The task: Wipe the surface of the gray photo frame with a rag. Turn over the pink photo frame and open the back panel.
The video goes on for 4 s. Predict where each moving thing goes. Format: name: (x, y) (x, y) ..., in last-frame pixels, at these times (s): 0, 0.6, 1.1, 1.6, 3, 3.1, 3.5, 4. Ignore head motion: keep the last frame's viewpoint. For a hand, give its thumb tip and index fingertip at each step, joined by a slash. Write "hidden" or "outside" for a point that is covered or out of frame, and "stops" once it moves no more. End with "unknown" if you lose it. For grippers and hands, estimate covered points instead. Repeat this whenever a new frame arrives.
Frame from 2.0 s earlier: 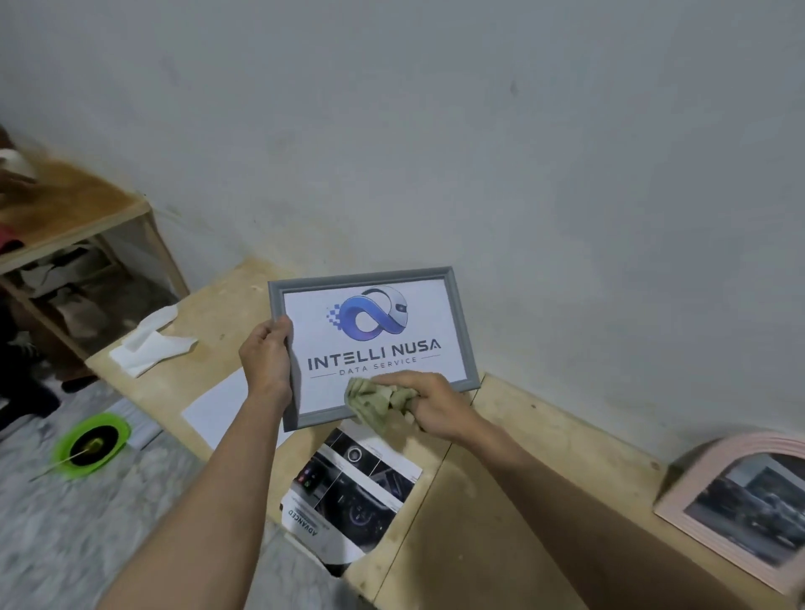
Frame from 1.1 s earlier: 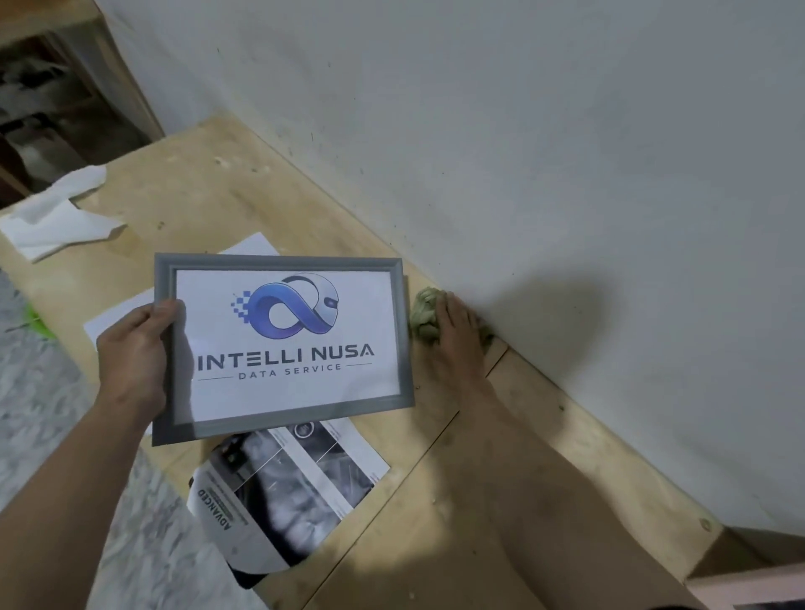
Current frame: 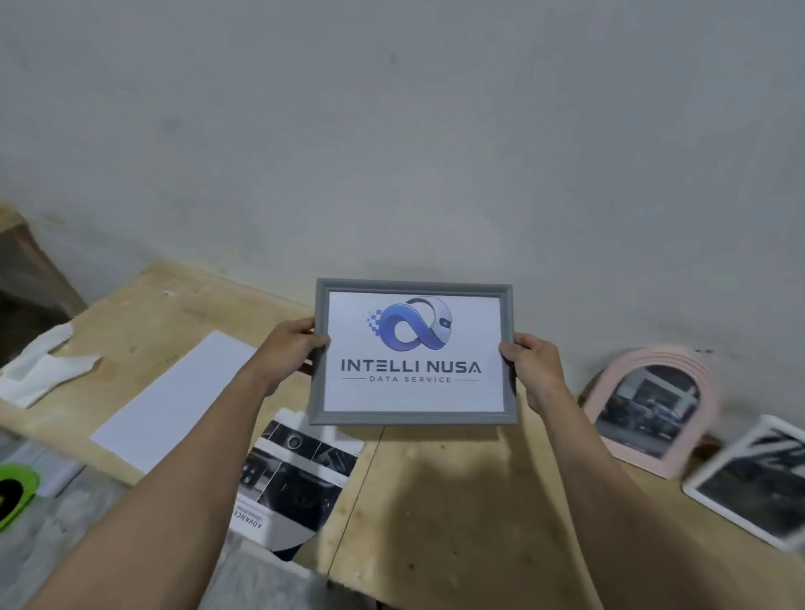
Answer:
gray photo frame with logo: (414, 352) (502, 354) (499, 353) stops
pink arched photo frame: (649, 410) (649, 410) (649, 410) (649, 410) (635, 411) (631, 412) (631, 418) (637, 451)
left hand: (326, 338)/(337, 325) (420, 338)/(420, 340) (428, 337)/(433, 333) (429, 336)/(433, 330) (631, 372)/(619, 356) (631, 374)/(621, 356) (624, 379)/(629, 376) (648, 421)/(648, 437)
right hand: (504, 347)/(500, 341) (583, 373)/(579, 370) (565, 373)/(564, 376) (562, 373)/(564, 382) (707, 406)/(733, 396) (707, 396)/(739, 387) (718, 403)/(714, 396) (687, 494)/(689, 479)

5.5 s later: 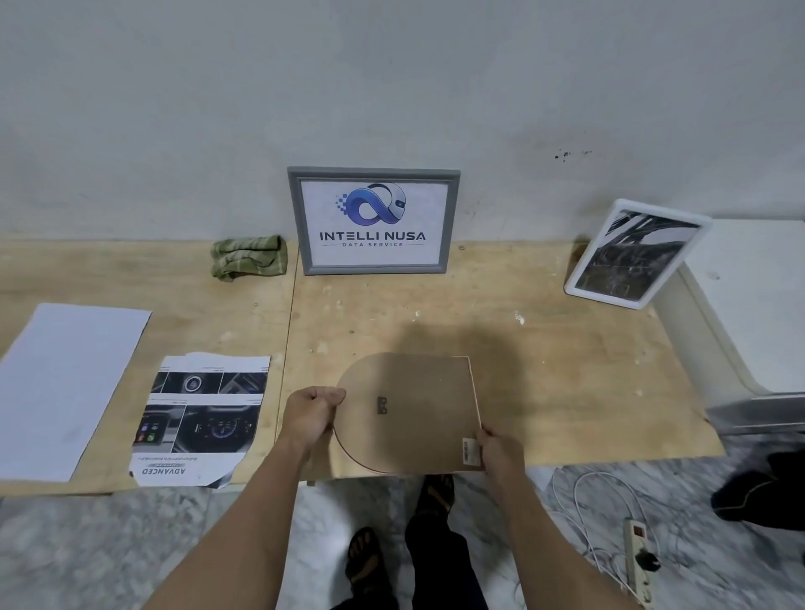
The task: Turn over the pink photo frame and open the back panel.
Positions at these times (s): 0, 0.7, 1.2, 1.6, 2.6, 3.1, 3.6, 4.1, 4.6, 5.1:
pink arched photo frame: (409, 414) (412, 428) (414, 432) (414, 432) (414, 432) (411, 425) (405, 425) (412, 428) stops
brown arched back panel: (409, 414) (374, 413) (437, 408) (544, 409) (578, 409) stops
dark picture with white paper back: hidden (411, 438) (411, 438) (411, 438) (411, 438) (417, 425) (411, 425) (407, 427) (393, 410) (253, 385)
left hand: (341, 396)/(345, 401) (297, 408)/(304, 408) (364, 394)/(371, 393) (474, 394)/(479, 390) (502, 396)/(509, 399) (369, 406)/(353, 414) (366, 424)/(350, 419) (350, 425)/(345, 420) (335, 431)/(335, 427) (196, 450)/(195, 454)
right hand: (483, 433)/(473, 428) (476, 451)/(475, 439) (517, 432)/(513, 433) (628, 443)/(623, 436) (631, 431)/(618, 423) (471, 447)/(478, 429) (462, 447)/(469, 426) (469, 423)/(470, 414) (456, 408)/(454, 412) (300, 358)/(311, 361)

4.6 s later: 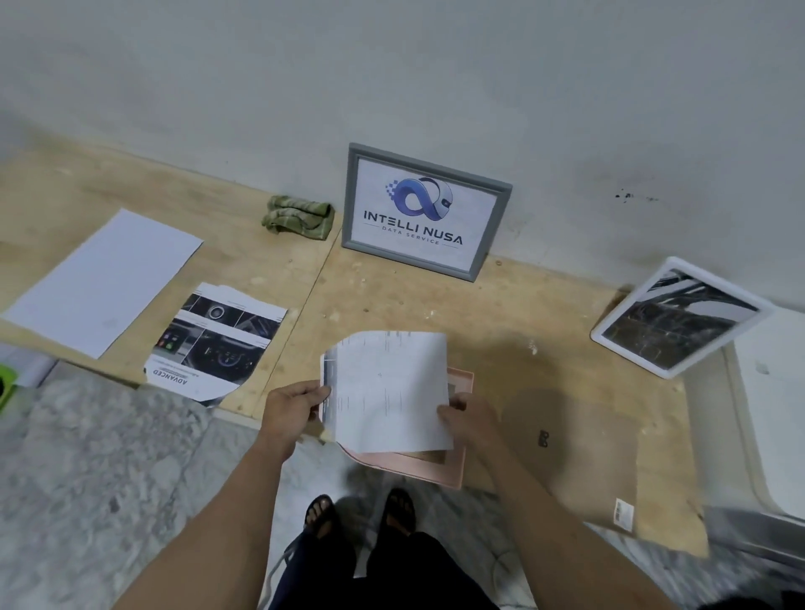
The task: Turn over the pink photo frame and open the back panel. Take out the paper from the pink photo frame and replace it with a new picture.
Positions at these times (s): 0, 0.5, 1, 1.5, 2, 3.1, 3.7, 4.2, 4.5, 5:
dark picture with white paper back: (387, 391) (271, 329) (108, 281) stops
car brochure picture: (216, 342) (216, 342) (216, 342) (216, 342) (215, 342) (191, 329) (297, 363) (409, 421) (409, 408) (407, 407)
left hand: (327, 392)/(328, 388) (206, 367)/(204, 371) (45, 323)/(37, 331) (32, 316)/(31, 322) (157, 368)/(151, 388) (119, 363)/(121, 368) (223, 359)/(209, 362) (347, 389)/(349, 387) (353, 378)/(354, 378) (360, 363)/(367, 365)
right hand: (444, 408)/(441, 411) (314, 316)/(322, 321) (143, 240)/(144, 246) (138, 242)/(143, 235) (237, 300)/(241, 291) (229, 299)/(226, 290) (353, 359)/(349, 356) (463, 434)/(472, 432) (466, 418)/(465, 412) (477, 403)/(468, 406)

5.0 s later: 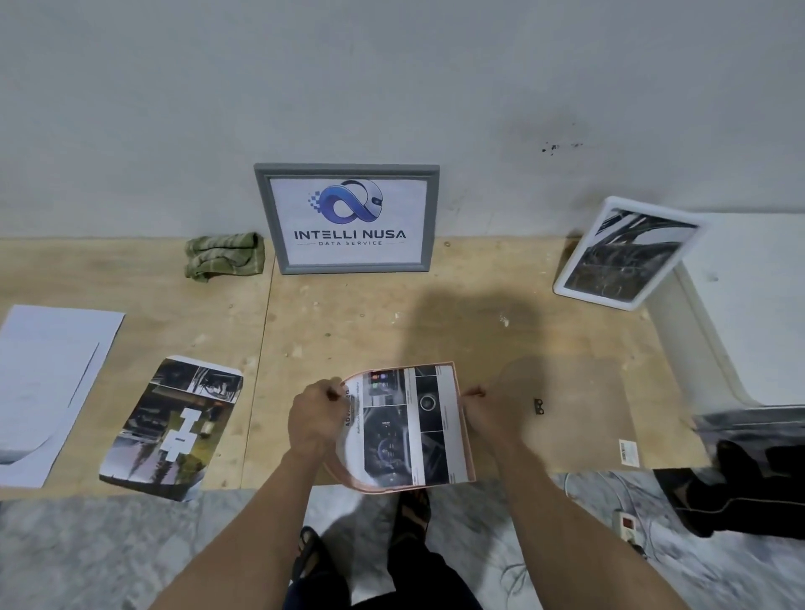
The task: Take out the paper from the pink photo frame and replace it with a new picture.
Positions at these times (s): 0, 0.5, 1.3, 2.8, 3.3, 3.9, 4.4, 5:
pink arched photo frame: (399, 428) (399, 428) (399, 428) (398, 418) (387, 394) (362, 394) (332, 369) (248, 333)
brown arched back panel: (565, 411) (558, 408) (569, 421) (396, 419) (384, 398) (355, 401) (322, 376) hidden
car brochure picture: (402, 425) (401, 419) (401, 419) hidden hidden hidden hidden (214, 347)
left hand: (341, 397)/(349, 397) (507, 401)/(495, 407) (507, 402)/(514, 406) (333, 438)/(325, 442) (326, 437)/(322, 414) (272, 421)/(275, 403) (239, 396)/(247, 387) (147, 365)/(158, 357)
right hand: (470, 398)/(462, 404) (603, 423)/(617, 418) (652, 440)/(654, 445) (464, 420)/(459, 414) (419, 443)/(435, 407) (407, 409)/(408, 410) (354, 364)/(361, 354) (231, 359)/(274, 326)

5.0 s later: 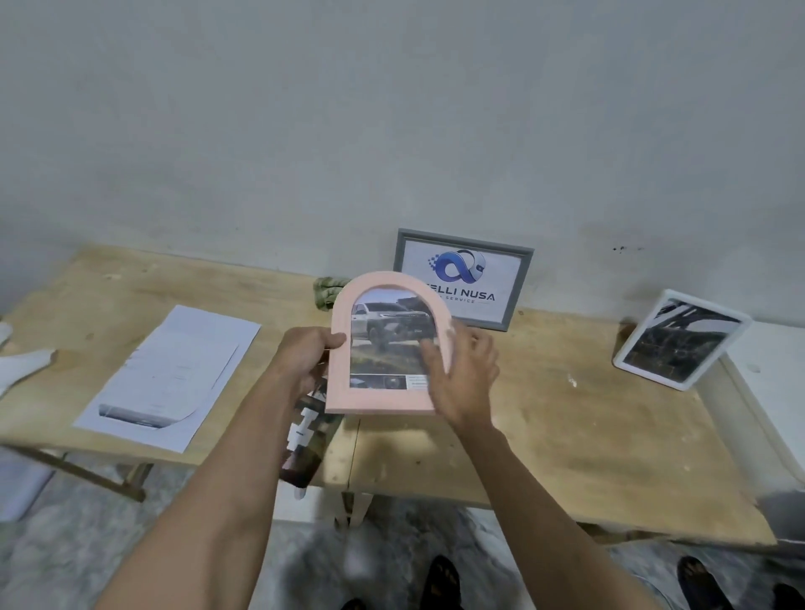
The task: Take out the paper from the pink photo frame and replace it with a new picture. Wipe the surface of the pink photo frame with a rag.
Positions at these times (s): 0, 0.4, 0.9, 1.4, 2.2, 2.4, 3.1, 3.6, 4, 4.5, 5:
green rag: (330, 292) (331, 293) (333, 295) (335, 304) (340, 310) (347, 309) (336, 329) (280, 282) (298, 352) (266, 375) (237, 358)
pink arched photo frame: (390, 343) (346, 340) (291, 328) (290, 333) (281, 338) (282, 340) (290, 342) (311, 324) (279, 324) (261, 307) (244, 298)
car brochure picture: (392, 340) (347, 338) (290, 326) (287, 330) (279, 335) (281, 337) (288, 339) (308, 322) (275, 318) (259, 301) (243, 294)
left hand: (340, 345)/(346, 342) (293, 344)/(303, 346) (250, 337)/(260, 339) (249, 340)/(256, 341) (238, 347)/(247, 348) (240, 349)/(246, 352) (248, 351)/(255, 352) (267, 321)/(276, 320) (221, 330)/(233, 329) (191, 316)/(202, 311) (177, 313)/(183, 309)
right hand: (425, 341)/(442, 329) (404, 325)/(399, 356) (341, 283)/(347, 282) (348, 289)/(348, 287) (348, 282)/(335, 279) (356, 277)/(344, 280) (353, 316)/(347, 311) (298, 266)/(278, 260) (304, 328)/(271, 322) (270, 364)/(224, 362) (249, 362)/(213, 350)

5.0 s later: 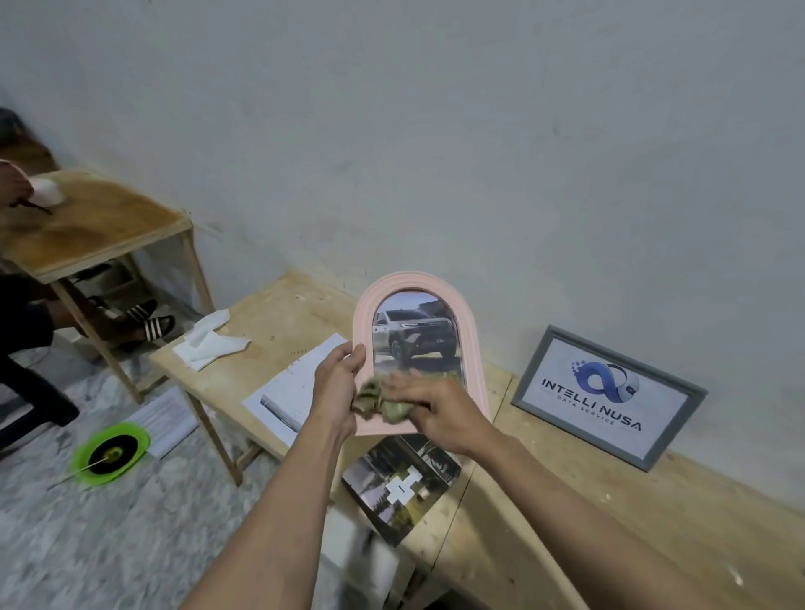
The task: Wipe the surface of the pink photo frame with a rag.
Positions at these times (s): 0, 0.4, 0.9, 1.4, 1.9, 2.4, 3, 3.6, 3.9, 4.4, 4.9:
green rag: (382, 399) (438, 287) (406, 379) (403, 288) (450, 284) (444, 281) (460, 296) (383, 394) (426, 299) (471, 271) (425, 366)
pink arched photo frame: (416, 353) (441, 333) (421, 329) (443, 314) (451, 341) (463, 344) (445, 352) (442, 332) (451, 334) (445, 310) (455, 307)
car brochure picture: (416, 350) (440, 331) (421, 327) (437, 314) (446, 339) (455, 342) (442, 349) (441, 326) (450, 340) (440, 309) (454, 305)
left hand: (366, 349)/(371, 348) (382, 330)/(391, 328) (377, 325)/(383, 324) (386, 315)/(397, 307) (393, 328)/(406, 331) (410, 328)/(426, 326) (389, 328)/(403, 331) (383, 310)/(391, 321) (398, 315)/(406, 316) (396, 284)/(400, 296) (400, 294)/(406, 303)
right hand: (406, 410)/(383, 389) (458, 295)/(439, 288) (422, 389)/(400, 390) (434, 313)/(404, 283) (473, 293)/(473, 278) (442, 309)/(449, 272) (489, 308)/(472, 277) (398, 408)/(372, 405) (449, 289)/(424, 272) (481, 314)/(466, 278) (437, 390)/(409, 357)

